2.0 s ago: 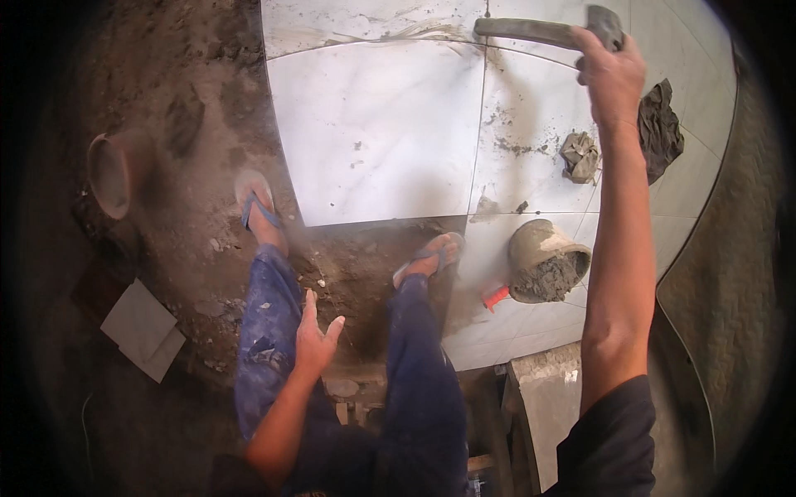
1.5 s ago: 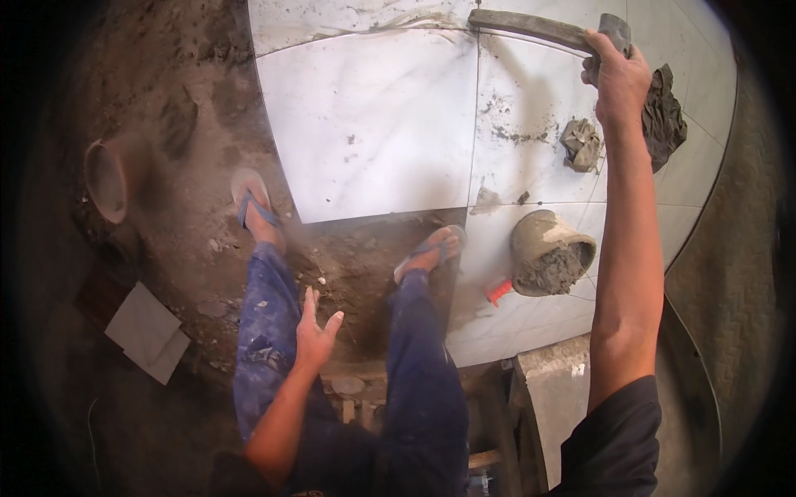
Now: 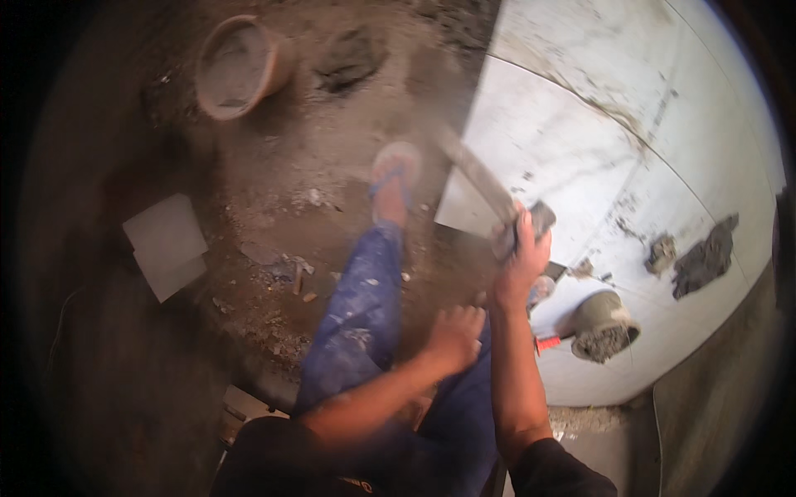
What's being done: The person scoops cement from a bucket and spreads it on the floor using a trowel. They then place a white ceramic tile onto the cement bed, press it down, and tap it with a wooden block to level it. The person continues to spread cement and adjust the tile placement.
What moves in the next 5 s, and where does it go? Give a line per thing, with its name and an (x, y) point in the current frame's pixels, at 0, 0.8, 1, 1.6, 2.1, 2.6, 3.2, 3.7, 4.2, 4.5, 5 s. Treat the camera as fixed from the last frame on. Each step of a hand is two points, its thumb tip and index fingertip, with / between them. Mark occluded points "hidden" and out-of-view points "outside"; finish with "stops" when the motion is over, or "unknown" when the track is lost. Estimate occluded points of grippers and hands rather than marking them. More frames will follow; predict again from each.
wooden-handled mallet: (495, 195) (377, 50) stops
steel trowel with wooden handle: hidden (285, 280) (285, 280) (324, 288) (304, 291) (305, 329) (649, 235) (661, 177) (648, 192) (626, 230) (571, 295)
left hand: (478, 342)/(478, 312) (514, 371)/(524, 333) (509, 381)/(514, 348) (325, 290)/(318, 293) (298, 283)/(295, 286) (283, 353)/(294, 322) (584, 152)/(583, 107) (591, 146)/(586, 100) stops
right hand: (529, 212)/(526, 205) (323, 165)/(330, 174) (315, 216)/(323, 214) (502, 259)/(505, 248) (499, 305)/(501, 293) (422, 324)/(433, 288) (614, 253)/(614, 256) (630, 190)/(631, 197) (617, 210)/(619, 214) (596, 254)/(598, 260) (546, 315)/(547, 322)

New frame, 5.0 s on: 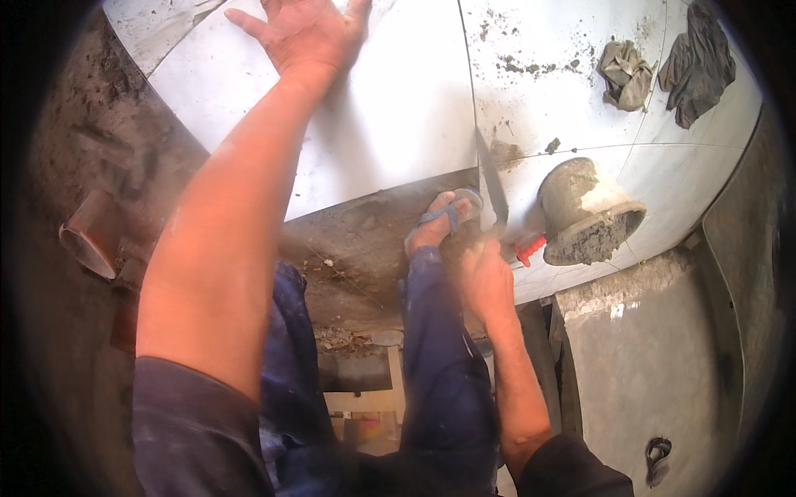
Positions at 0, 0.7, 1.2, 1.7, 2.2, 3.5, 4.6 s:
steel trowel with wooden handle: (495, 209) (520, 151) hidden outside (453, 130) outside outside
right hand: (470, 253)/(485, 255) (475, 222)/(488, 212) unknown

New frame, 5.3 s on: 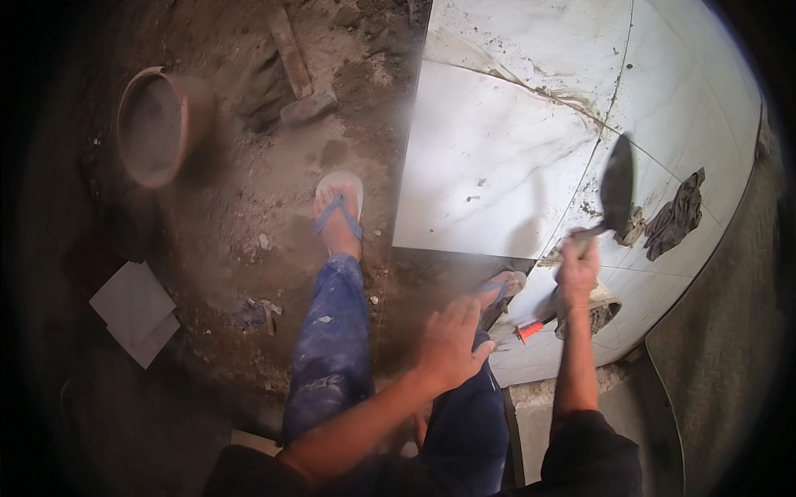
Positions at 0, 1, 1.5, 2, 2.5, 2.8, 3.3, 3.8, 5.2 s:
steel trowel with wooden handle: (612, 209) (320, 105) (331, 99) (533, 348) (493, 442) (504, 434) (525, 419) (521, 427) hidden
left hand: (491, 344)/(475, 300) (481, 356)/(470, 315) (474, 354)/(464, 317) (387, 366)/(370, 327) (285, 433)/(278, 415) (266, 421)/(262, 401) (297, 443)/(295, 423) outside (225, 432)/(222, 417)
right hand: (565, 238)/(567, 235) (344, 110)/(345, 105) (332, 137)/(335, 121) (523, 375)/(530, 370) (476, 463)/(481, 460) (456, 460)/(461, 456) (504, 435)/(507, 430) (514, 441)/(517, 437) (430, 442)/(442, 437)

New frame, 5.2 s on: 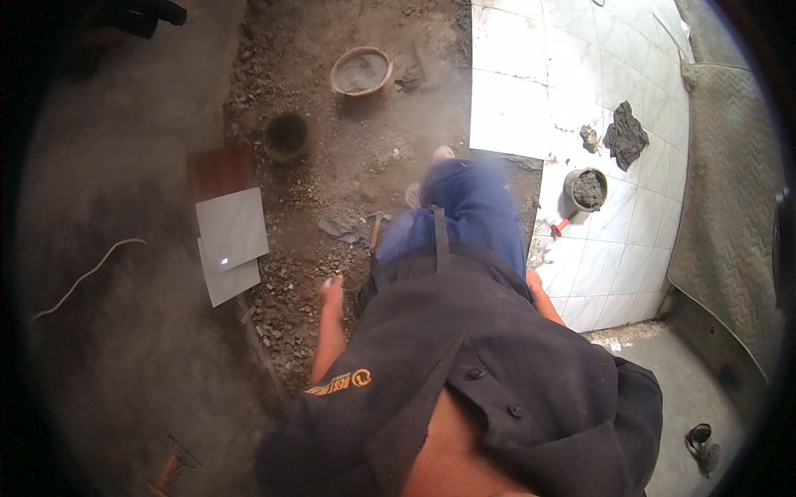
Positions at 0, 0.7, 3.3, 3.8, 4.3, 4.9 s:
steel trowel with wooden handle: hidden hidden hidden hidden (366, 295) (525, 220)
dark cement bucket with wire handle: (286, 135) (286, 135) (286, 135) (286, 135) (322, 133) (423, 131)
left hand: (344, 274)/(335, 278) (322, 199)/(312, 201) (279, 180)/(262, 175) (306, 129)/(298, 135) (313, 117)/(313, 130) (414, 118)/(411, 124)
right hand: (518, 273)/(525, 276) (492, 242)/(496, 245) unknown

